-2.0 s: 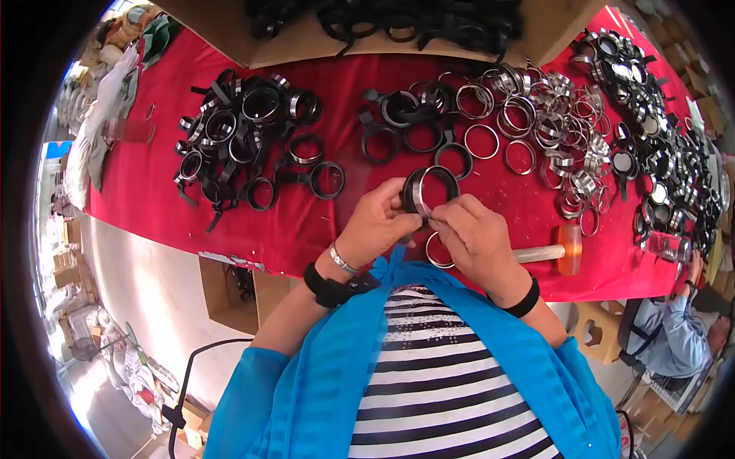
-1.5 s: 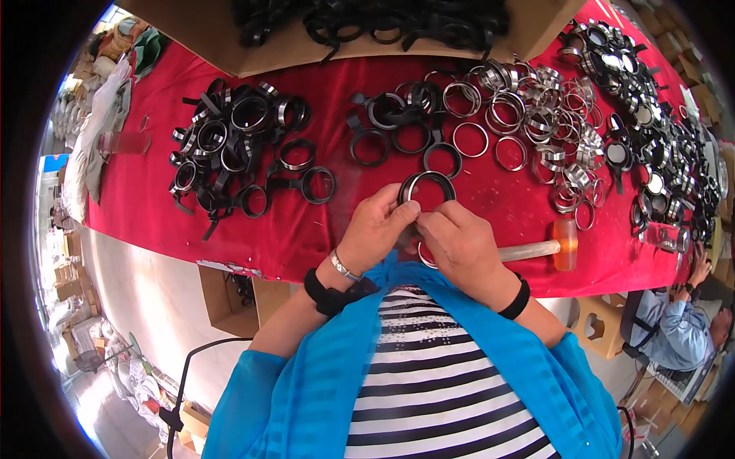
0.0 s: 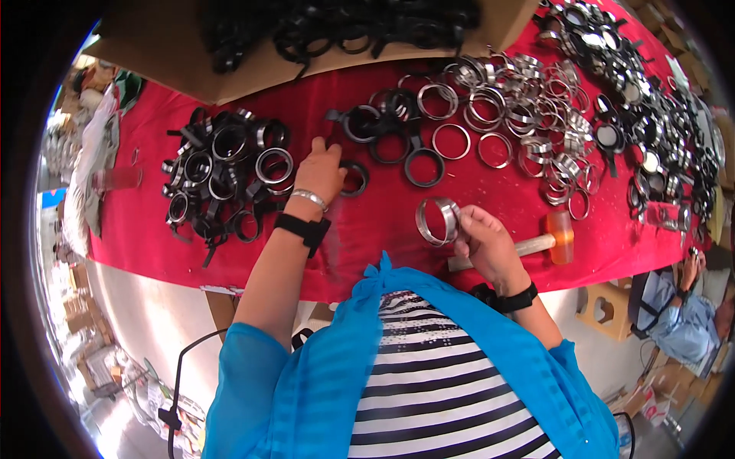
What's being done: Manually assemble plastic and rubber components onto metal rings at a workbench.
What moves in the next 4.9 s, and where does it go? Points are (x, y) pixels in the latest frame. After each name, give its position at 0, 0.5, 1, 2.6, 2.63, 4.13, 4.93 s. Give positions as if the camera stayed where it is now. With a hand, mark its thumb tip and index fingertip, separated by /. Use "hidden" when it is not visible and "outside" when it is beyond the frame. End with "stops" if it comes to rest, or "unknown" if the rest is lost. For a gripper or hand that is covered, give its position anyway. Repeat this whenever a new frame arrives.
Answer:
black plastic ring with tab: (350, 178) (397, 184) (440, 191) (419, 190) (419, 190) (424, 216) (230, 132)
shiny metal ring: (436, 221) (445, 200) (430, 203) (431, 190) (428, 189) (426, 215) (232, 129)
left hand: (341, 173)/(336, 152) (387, 199)/(384, 184) (417, 219)/(426, 210) (403, 216)/(403, 206) (406, 219)/(404, 207) (409, 215)/(411, 225) (242, 132)/(229, 122)
right hand: (463, 219)/(455, 224) (473, 203)/(464, 208) (443, 213)/(436, 216) (445, 216)/(443, 207) (439, 218)/(438, 208) (448, 191)/(440, 197) (479, 239)/(483, 225)

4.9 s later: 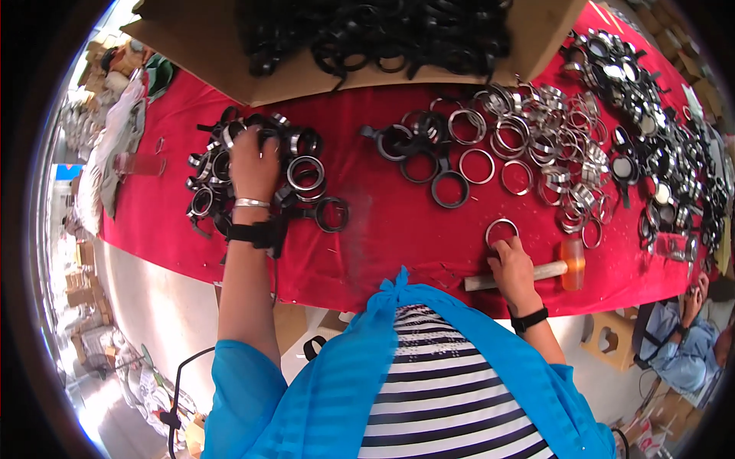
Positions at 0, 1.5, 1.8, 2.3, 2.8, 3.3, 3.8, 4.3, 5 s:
shiny metal ring: (502, 235) (484, 240) (505, 244) (507, 225) (469, 227) (470, 226) (489, 221) (472, 226) (470, 236)
black plastic ring with tab: (449, 189) (449, 189) (463, 213) (479, 218) (469, 228) (472, 228) (469, 228) (473, 227) (476, 238)
left hand: (273, 139)/(261, 128) (458, 225)/(466, 223) (444, 205)/(452, 194) (471, 231)/(469, 233) (450, 252)/(460, 227) (461, 244)/(462, 226) (455, 248)/(459, 230) (457, 244)/(458, 233) (445, 238)/(452, 236)
right hand: (494, 261)/(497, 248) (517, 250)/(505, 246) (526, 250)/(519, 251) (505, 250)/(508, 243) (473, 253)/(474, 247) (470, 257)/(472, 255) (489, 248)/(491, 239) (472, 256)/(470, 249) (503, 225)/(486, 222)

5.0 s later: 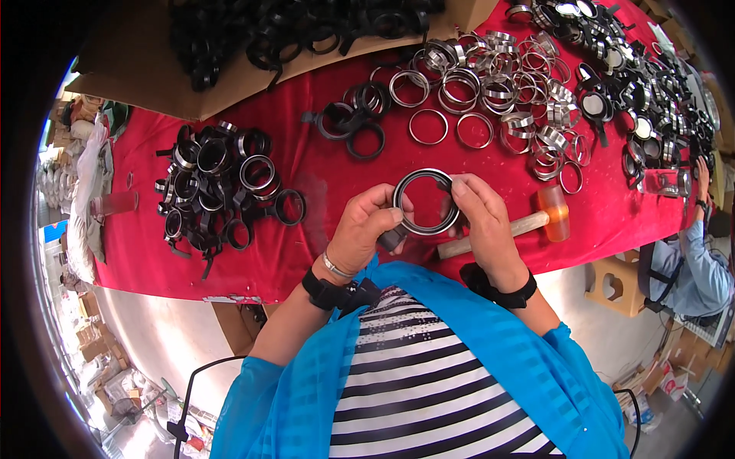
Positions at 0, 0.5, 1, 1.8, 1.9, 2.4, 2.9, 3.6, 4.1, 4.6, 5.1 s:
shiny metal ring: (426, 202) (392, 196) (181, 197) hidden hidden hidden hidden hidden hidden hidden hidden
black plastic ring with tab: (426, 203) (391, 198) (182, 199) hidden hidden hidden hidden hidden hidden hidden hidden
black plastic ring with tab: (335, 120) (335, 120) (335, 120) (365, 154) (359, 136) (386, 146) (387, 148) (386, 163) (392, 169) (405, 175) (400, 187)
shiny metal ring: (428, 126) (428, 126) (428, 126) (432, 165) (435, 164) (419, 188) (421, 187) (399, 173) (428, 160) (408, 175) (404, 188)
left hand: (397, 210)/(407, 206) (368, 200)/(380, 210) (183, 192)/(172, 189) (355, 174)/(352, 175) (344, 162)/(351, 161) (375, 180)/(387, 169) (386, 194)/(392, 177) (375, 180)/(391, 178) (373, 195)/(382, 188) (395, 221)/(393, 205) (389, 204)/(385, 213)
right hand: (458, 184)/(442, 185) (399, 211)/(401, 180) (416, 191)/(417, 178) (457, 172)/(447, 182) (462, 169)/(450, 179) (460, 188)/(441, 204) (445, 210)/(426, 205) (423, 202)/(416, 201) (439, 185)/(437, 180) (414, 209)/(407, 195) (415, 214)/(409, 195)

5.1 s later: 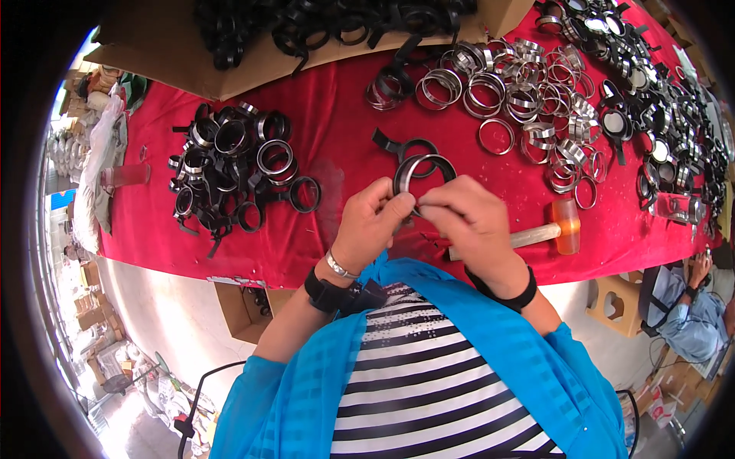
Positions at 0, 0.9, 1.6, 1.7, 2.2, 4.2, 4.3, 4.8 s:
black plastic ring with tab: (424, 181) (410, 213) (403, 210) (405, 209) (413, 195) (423, 216) (425, 214) (409, 213)
shiny metal ring: (428, 184) (410, 211) (403, 209) (404, 209) (427, 196) (423, 215) (425, 213) (409, 212)
left hand: (410, 197)/(405, 206) (395, 210)/(393, 207) (373, 195)/(391, 201) (371, 192)/(394, 205) (420, 222)/(412, 215) (390, 200)/(411, 199) stops
right hand: (435, 210)/(431, 191) (454, 183)/(434, 179) (435, 192)/(432, 179) (438, 189)/(431, 181) (436, 195)/(431, 199) (469, 181)/(458, 187) (465, 184)/(452, 191) (451, 192)/(440, 195)

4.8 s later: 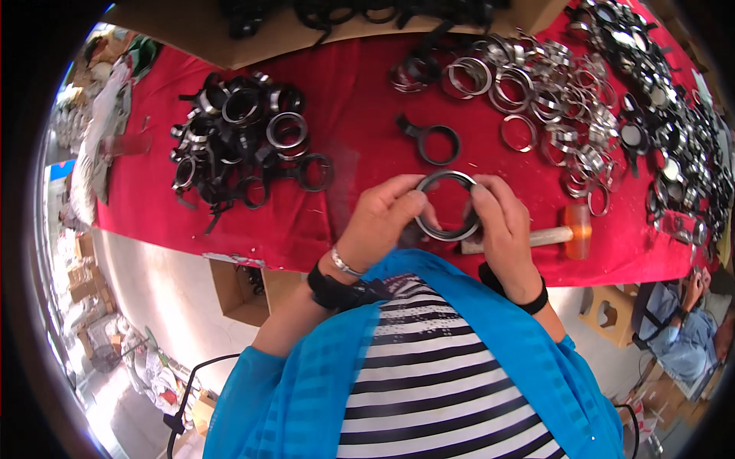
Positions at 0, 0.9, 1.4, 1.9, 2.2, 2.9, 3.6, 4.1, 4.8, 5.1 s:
black plastic ring with tab: (447, 207) (272, 117) hidden hidden hidden hidden hidden hidden hidden hidden
shiny metal ring: (447, 205) (268, 117) hidden hidden hidden hidden hidden hidden hidden hidden
black plastic ring with tab: (439, 146) (447, 155) (466, 171) (435, 132) (467, 151) (446, 149) (472, 174) (472, 179) (471, 200) (450, 190)
shiny metal ring: (518, 133) (518, 133) (526, 136) (488, 174) (482, 173) (471, 175) (479, 172) (477, 179) (471, 201) (450, 188)
left hand: (419, 190)/(437, 184) (345, 141)/(341, 110) (451, 189)/(448, 177) (411, 141)/(429, 146) (438, 160)/(458, 160) (418, 163)/(438, 161) (456, 206)/(460, 192) (452, 178)/(448, 198) (443, 185)/(445, 205) (434, 194)/(432, 199)
right hand: (483, 188)/(469, 189) (452, 183)/(457, 169) (512, 164)/(519, 153) (519, 173)/(506, 174) (507, 174)/(493, 173) (481, 210)/(486, 200) (475, 205)/(475, 191) (466, 213)/(465, 198) (490, 175)/(476, 184) (464, 196)/(459, 166)

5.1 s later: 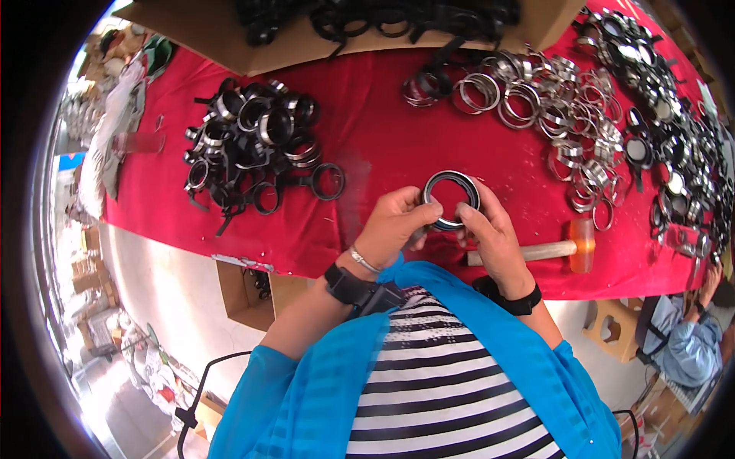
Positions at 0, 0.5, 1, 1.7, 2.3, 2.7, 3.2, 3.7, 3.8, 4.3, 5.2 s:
black plastic ring with tab: (450, 201) (332, 130) (334, 115) stops
shiny metal ring: (450, 200) (336, 129) (334, 118) stops
black plastic ring with tab: (431, 83) (431, 83) (445, 148) (428, 150) (429, 166) (426, 171) (436, 177) (451, 192) (449, 190) (417, 169) (446, 177)
shiny metal ring: (420, 91) (420, 91) (440, 156) (430, 152) (442, 170) (443, 173) (433, 175) (449, 193) (447, 191) (485, 184) (468, 208)
shiny metal ring: hidden hidden (439, 163) (445, 144) (457, 169) (463, 173) (520, 181) stops
left hand: (435, 205)/(434, 210) (338, 156)/(322, 140) (404, 173)/(392, 136) (432, 184)/(429, 175) (436, 193)/(434, 176) (431, 190)/(425, 164) (416, 196)/(420, 164) (418, 199)/(433, 187) (427, 203)/(434, 187) (418, 196)/(407, 184) (444, 217)/(427, 185)
right hand: (464, 207)/(460, 179) (437, 140)/(443, 122) (482, 138)/(476, 148) (454, 175)/(457, 159) (453, 204)/(455, 197) (452, 210)/(454, 205) (487, 210)/(494, 182) (460, 220)/(464, 212) (459, 216)/(465, 209) (485, 201)/(484, 198) (504, 205)/(486, 192)

